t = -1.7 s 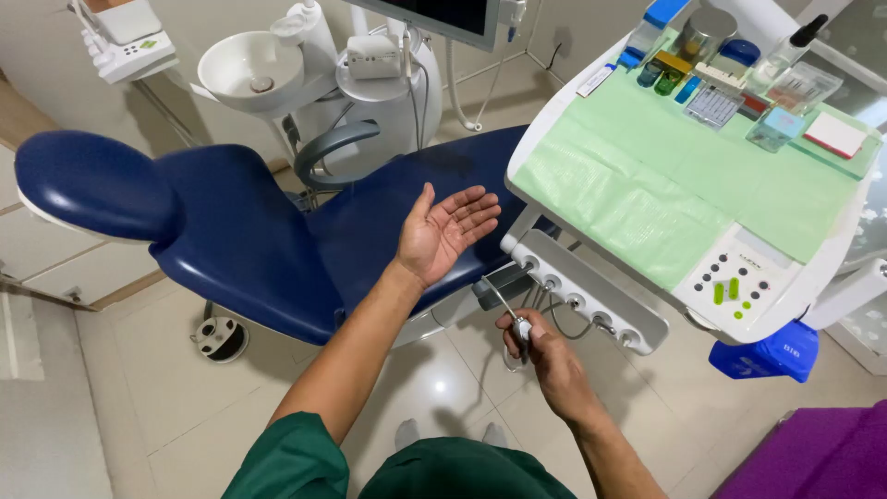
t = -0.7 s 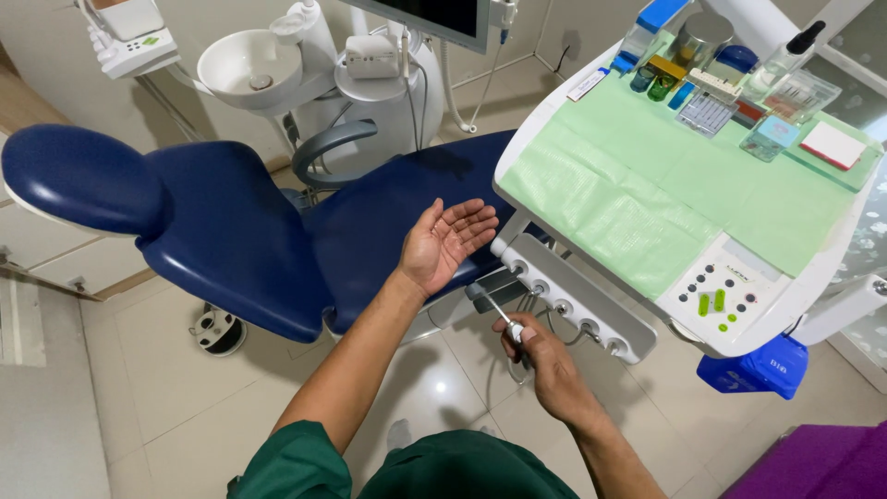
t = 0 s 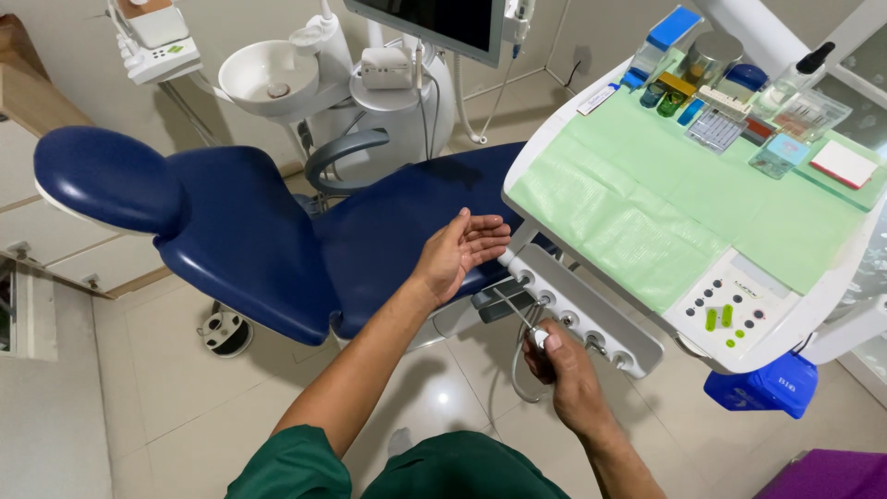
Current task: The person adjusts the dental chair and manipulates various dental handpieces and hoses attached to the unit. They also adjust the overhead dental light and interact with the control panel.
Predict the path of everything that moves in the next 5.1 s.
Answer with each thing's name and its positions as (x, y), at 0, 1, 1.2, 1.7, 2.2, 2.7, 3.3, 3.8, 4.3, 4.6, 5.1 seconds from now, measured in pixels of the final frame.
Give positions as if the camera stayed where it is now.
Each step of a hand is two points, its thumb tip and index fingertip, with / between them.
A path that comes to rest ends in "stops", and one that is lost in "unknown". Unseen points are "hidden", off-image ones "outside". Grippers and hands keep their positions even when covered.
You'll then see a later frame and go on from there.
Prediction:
dental air-water syringe: (539, 338) (534, 322) (533, 328) (534, 348) (535, 366) (540, 377) (556, 384) (559, 379) (566, 371) (550, 362) (545, 357)
left hand: (462, 209)/(497, 221) (475, 218)/(496, 241) (485, 226)/(492, 253) (472, 268)/(482, 258) (450, 243)/(467, 269) (460, 246)/(476, 271) (483, 251)/(481, 283) (482, 254)/(493, 285) (458, 265)/(482, 274) (461, 246)/(493, 261) (451, 263)/(462, 255)
right hand: (554, 335)/(530, 354) (551, 319)/(530, 334) (549, 324)/(530, 345) (552, 344)/(544, 367) (555, 361)/(536, 384) (558, 373)/(544, 394) (574, 383)/(557, 401) (580, 378)/(558, 397) (583, 371)/(558, 386) (568, 356)/(549, 379) (558, 349)/(549, 372)

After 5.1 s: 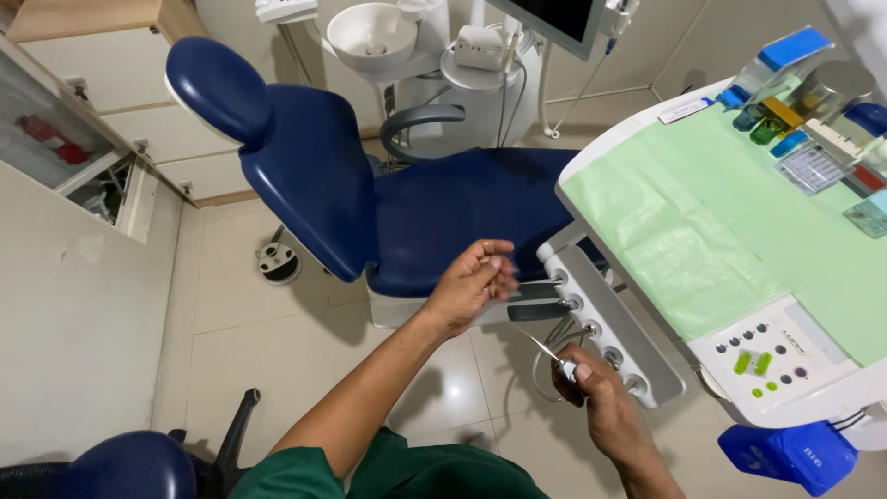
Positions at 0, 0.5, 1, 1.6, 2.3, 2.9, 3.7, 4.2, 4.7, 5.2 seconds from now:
dental air-water syringe: (568, 370) (501, 361) (422, 368) (463, 335) (493, 302) (495, 308) (519, 320) (554, 276) (559, 287) (564, 281)
left hand: (498, 255)/(511, 251) (431, 229)/(443, 258) (406, 219)/(411, 250) (432, 211)/(452, 207) (431, 186)/(456, 208) (457, 191)/(463, 218) (398, 332)/(399, 318) (401, 325)/(404, 313) (394, 330)/(395, 320) (390, 333)/(390, 322)
right hand: (584, 366)/(569, 387) (515, 363)/(499, 378) (432, 371)/(418, 385) (475, 337)/(459, 352) (507, 297)/(489, 316) (503, 303)/(486, 322) (506, 324)/(519, 314) (561, 296)/(553, 277) (558, 289)/(564, 293) (565, 292)/(568, 292)

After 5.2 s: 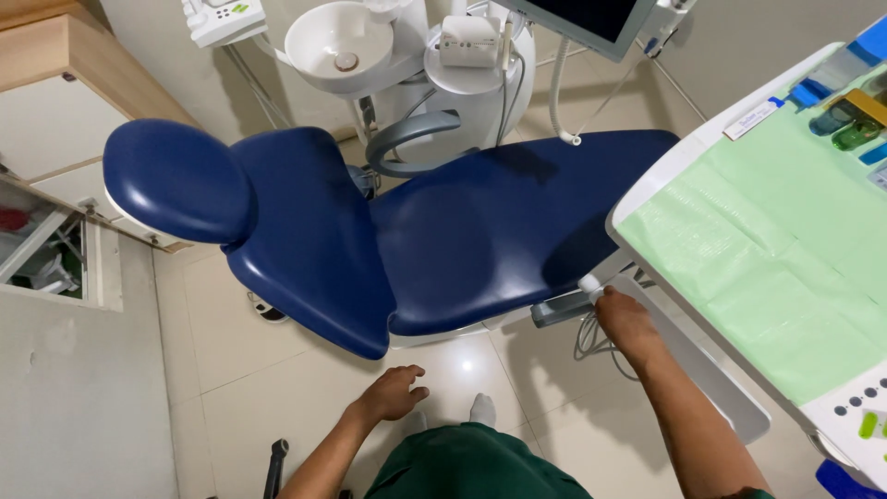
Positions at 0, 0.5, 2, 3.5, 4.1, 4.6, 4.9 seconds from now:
left hand: (425, 390)/(420, 373) (426, 392)/(421, 373) (434, 387)/(430, 369) outside outside outside outside
right hand: (604, 308)/(605, 304) (597, 302)/(599, 298) (597, 301)/(609, 318) outside outside outside outside

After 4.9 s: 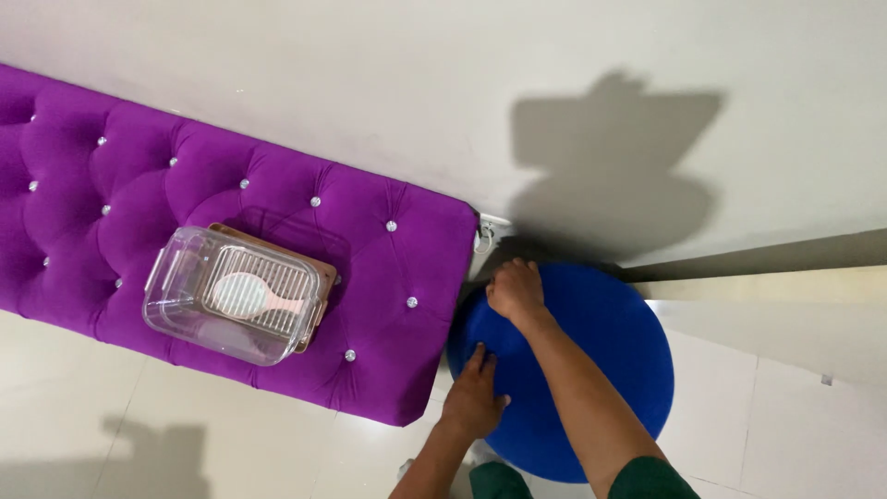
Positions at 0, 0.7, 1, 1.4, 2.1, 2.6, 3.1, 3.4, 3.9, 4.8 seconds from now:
round blue stool: (564, 370) (575, 378) (571, 368) (568, 370) (577, 382) (530, 391) hidden hidden hidden hidden
white power plug: (484, 237) (484, 243) (482, 241) (479, 241) (485, 241) (441, 267) hidden hidden hidden hidden
left hand: (506, 400)/(490, 354) (508, 409)/(504, 371) (507, 412)/(501, 360) (507, 418)/(498, 365) (502, 421)/(499, 374) unknown
right hand: (490, 282)/(501, 279) (473, 255)/(480, 244) (473, 250)/(477, 248) (474, 244)/(473, 246) (477, 236)/(490, 245) (422, 331)/(435, 327) outside outside outside outside

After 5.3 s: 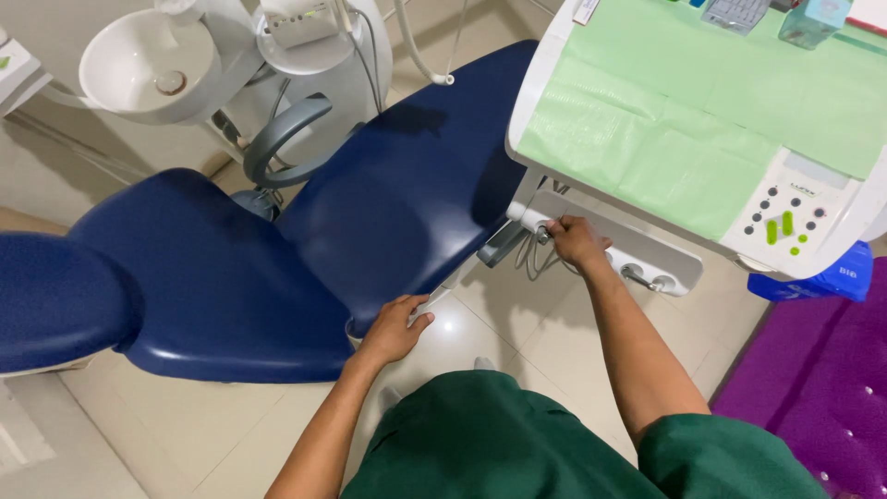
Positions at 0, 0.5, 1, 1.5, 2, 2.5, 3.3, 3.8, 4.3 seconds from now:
dental air-water syringe: (545, 230) (540, 234) (522, 280) (502, 299) (547, 223) (541, 226) (540, 220) (533, 239) (533, 239)
left hand: (431, 315)/(427, 297) (446, 315)/(442, 296) (520, 305)/(516, 285) (503, 316)/(502, 298) (461, 327)/(458, 305) (420, 347)/(414, 330) (395, 393)/(388, 379) (319, 422)/(316, 405) (252, 415)/(251, 400)
right hand: (547, 222)/(551, 234) (540, 222)/(547, 240) (518, 255)/(528, 280) (497, 317)/(495, 297) (540, 236)/(545, 215) (552, 232)/(541, 227) (523, 238)/(545, 223) (523, 249)/(555, 232) (415, 349)/(431, 334)

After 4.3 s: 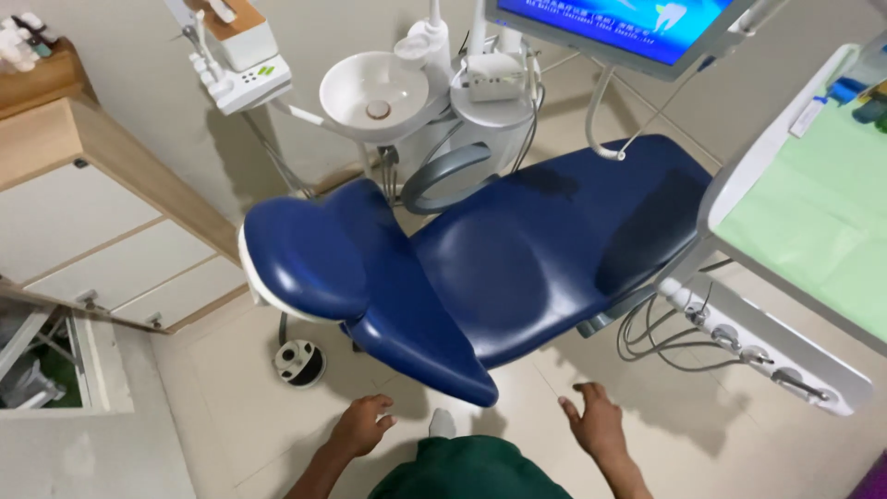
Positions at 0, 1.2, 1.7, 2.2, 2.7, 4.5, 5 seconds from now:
metal dental handpiece with hose: (796, 383) (796, 383) (796, 383) (796, 383) (796, 383) (801, 396) (754, 342)
left hand: (396, 417)/(391, 402) (377, 119)/(379, 94) (600, 280)/(617, 265) (593, 307)/(602, 292) (562, 328)/(567, 314) (523, 324)/(529, 312) (524, 320)/(525, 303)
right hand: (565, 394)/(580, 383) (632, 314)/(644, 314) (655, 336)/(666, 337) (724, 373)/(734, 379) (779, 388)/(792, 398) (845, 393)/(831, 382) (761, 338)/(740, 336)

